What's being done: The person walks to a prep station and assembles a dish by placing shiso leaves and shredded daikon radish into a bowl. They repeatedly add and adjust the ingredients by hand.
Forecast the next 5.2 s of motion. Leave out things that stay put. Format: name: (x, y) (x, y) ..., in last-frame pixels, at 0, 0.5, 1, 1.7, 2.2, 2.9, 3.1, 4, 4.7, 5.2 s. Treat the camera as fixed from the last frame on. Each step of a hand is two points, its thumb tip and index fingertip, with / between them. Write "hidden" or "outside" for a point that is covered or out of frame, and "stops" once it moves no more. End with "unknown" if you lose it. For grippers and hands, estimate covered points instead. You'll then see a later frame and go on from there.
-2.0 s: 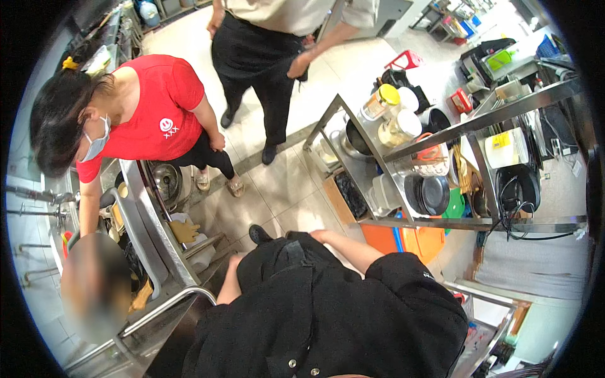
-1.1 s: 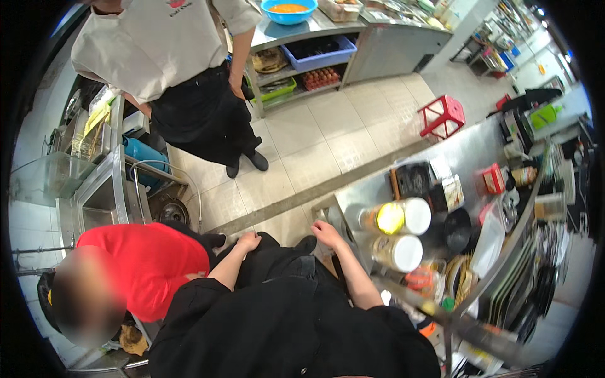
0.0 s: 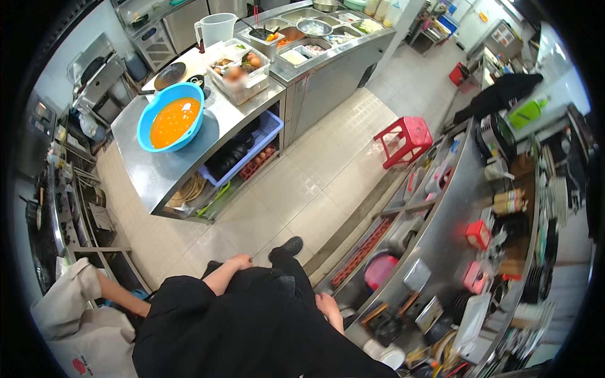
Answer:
left hand: (255, 261)/(254, 260) (260, 220)/(254, 221) (312, 130)/(306, 132) (385, 88)/(382, 89) (411, 70)/(409, 71) (424, 50)/(421, 51) (425, 47)/(422, 49) (432, 45)/(429, 46) (455, 36)/(453, 36) (451, 40)/(449, 40)
right hand: (317, 294)/(321, 294) (350, 167)/(351, 172) (350, 226)/(347, 230) (424, 87)/(423, 96) (448, 84)/(446, 88) (465, 65)/(466, 69) (460, 53)/(459, 56) (465, 66)/(465, 69) (461, 65)/(460, 66) (474, 51)/(474, 52)

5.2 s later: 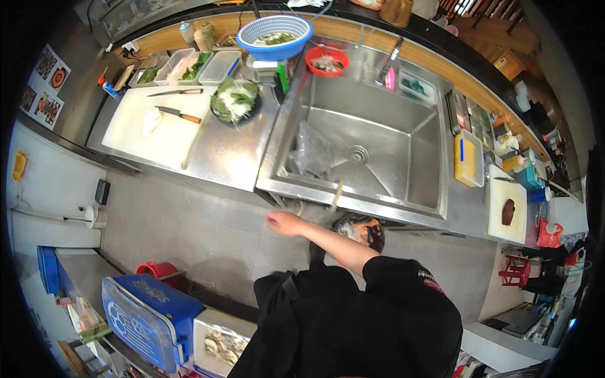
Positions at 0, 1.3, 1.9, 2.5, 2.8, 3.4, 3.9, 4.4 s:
white cloth: (151, 121) (151, 123) (147, 135) (145, 136) (145, 136) (145, 136) (145, 136) (140, 132)
black bowl of shiso and shredded daikon: (235, 101) (235, 101) (235, 101) (236, 101) (245, 106) (185, 130) (164, 130) (157, 125)
left hand: (267, 311)/(268, 314) (160, 233)/(162, 236) (133, 184)/(135, 183) unknown
right hand: (270, 227)/(272, 221) (162, 136)/(171, 134) (150, 151)/(155, 155) (235, 121)/(237, 121) (244, 125)/(247, 125) (192, 164)/(194, 166) (170, 158)/(172, 160) (167, 153)/(173, 153)

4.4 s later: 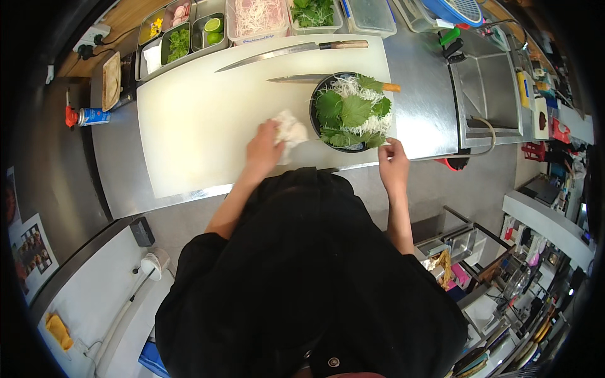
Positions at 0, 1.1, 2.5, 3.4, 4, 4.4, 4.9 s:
white cloth: (289, 131) (218, 134) stops
dark green shiso leaf: (328, 104) (276, 141) hidden hidden hidden hidden hidden
large light green shiso leaf: (356, 111) (365, 113) (265, 136) (257, 134) hidden hidden hidden
green shiso leaf: (370, 83) (370, 83) (370, 83) (337, 101) (260, 139) stops
left hand: (282, 140)/(273, 124) (271, 135)/(268, 134) (255, 137)/(251, 131) (262, 146)/(263, 137) (257, 138)/(250, 124) (249, 132)/(243, 119) (277, 121)/(273, 104)
right hand: (378, 146)/(382, 142) (372, 120)/(373, 123) (333, 117)/(330, 110) (351, 106)/(351, 106) (307, 160)/(305, 161) (238, 331)/(249, 335) (341, 169)/(341, 159)

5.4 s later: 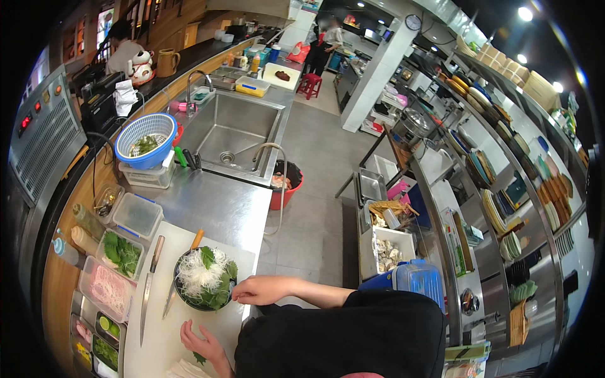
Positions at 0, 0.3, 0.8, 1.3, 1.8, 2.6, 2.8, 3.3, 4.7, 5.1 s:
white cloth: (187, 370) (187, 370) (187, 370) (184, 374) outside outside outside stops
serrated green shiso leaf: (207, 256) (207, 256) (207, 256) (207, 256) (207, 256) (207, 256) (207, 256) (209, 256) (216, 328) (216, 333)
left hand: (198, 328)/(189, 323) (195, 340)/(187, 337) (200, 325)/(193, 321) (198, 374)/(180, 377) outside outside outside (203, 347)/(194, 344) (218, 347)/(210, 345) (213, 340)/(208, 340)
right hand: (240, 302)/(237, 301) (230, 314)/(227, 312) (233, 328)/(231, 326) (233, 338)/(231, 335) (218, 354)/(210, 353) (231, 328)/(230, 328) (222, 266)/(220, 266) (212, 248)/(217, 251) (207, 318)/(212, 322) (205, 318)/(209, 324)

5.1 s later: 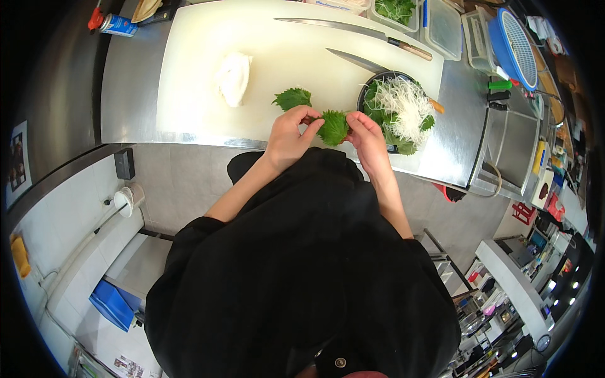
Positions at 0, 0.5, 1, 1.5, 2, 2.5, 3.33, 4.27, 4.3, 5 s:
serrated green shiso leaf: (332, 128) (338, 130) (329, 127) (299, 113) (295, 104) (296, 101) hidden hidden hidden hidden
small light green shiso leaf: hidden hidden hidden (349, 120) (335, 114) (330, 109) (294, 105) stops
left hand: (320, 122)/(318, 115) (327, 125)/(330, 119) (313, 122)/(314, 116) (290, 105)/(291, 101) (284, 108)/(281, 94) (298, 109)/(276, 81) (283, 107)/(270, 91) (297, 110)/(281, 80) (296, 110)/(281, 81) (286, 104)/(274, 85)
right hand: (351, 114)/(341, 118) (351, 117)/(343, 118) (347, 120)/(342, 123) (362, 112)/(358, 116) (345, 103)/(344, 108) (341, 96)/(339, 101) (339, 123)/(336, 124) (387, 142)/(382, 142) (397, 141)/(392, 141) (438, 131)/(437, 134)

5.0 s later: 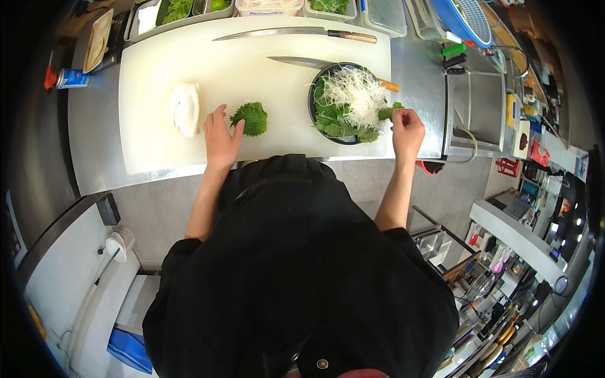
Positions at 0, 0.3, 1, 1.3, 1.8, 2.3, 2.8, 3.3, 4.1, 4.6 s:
green shiso leaf: (389, 112) (343, 99) (253, 119) (251, 119) hidden hidden hidden hidden hidden hidden
green shiso leaf: hidden hidden (347, 131) (349, 132) (252, 117) (256, 117) (251, 125) (252, 119) hidden hidden
green shiso leaf: hidden hidden hidden hidden (329, 122) (329, 122) (329, 122) (333, 123) (251, 120) (253, 119)
left hand: (241, 121)/(225, 106) (278, 121)/(283, 110) (253, 121)/(247, 104) (246, 128)/(234, 110) (244, 119)/(233, 106) (244, 120)/(240, 119) (241, 122)/(237, 122) (238, 122)/(234, 122) (245, 127)/(238, 118) (242, 130)/(235, 120)
right hand: (397, 111)/(397, 114) (350, 109)/(350, 107) (355, 137)/(357, 134) (354, 137)/(357, 137) (264, 140)/(263, 133) (325, 150)/(324, 150) (338, 132)/(341, 136) (345, 132)/(346, 132) (270, 120)/(267, 116) (278, 118)/(277, 114)

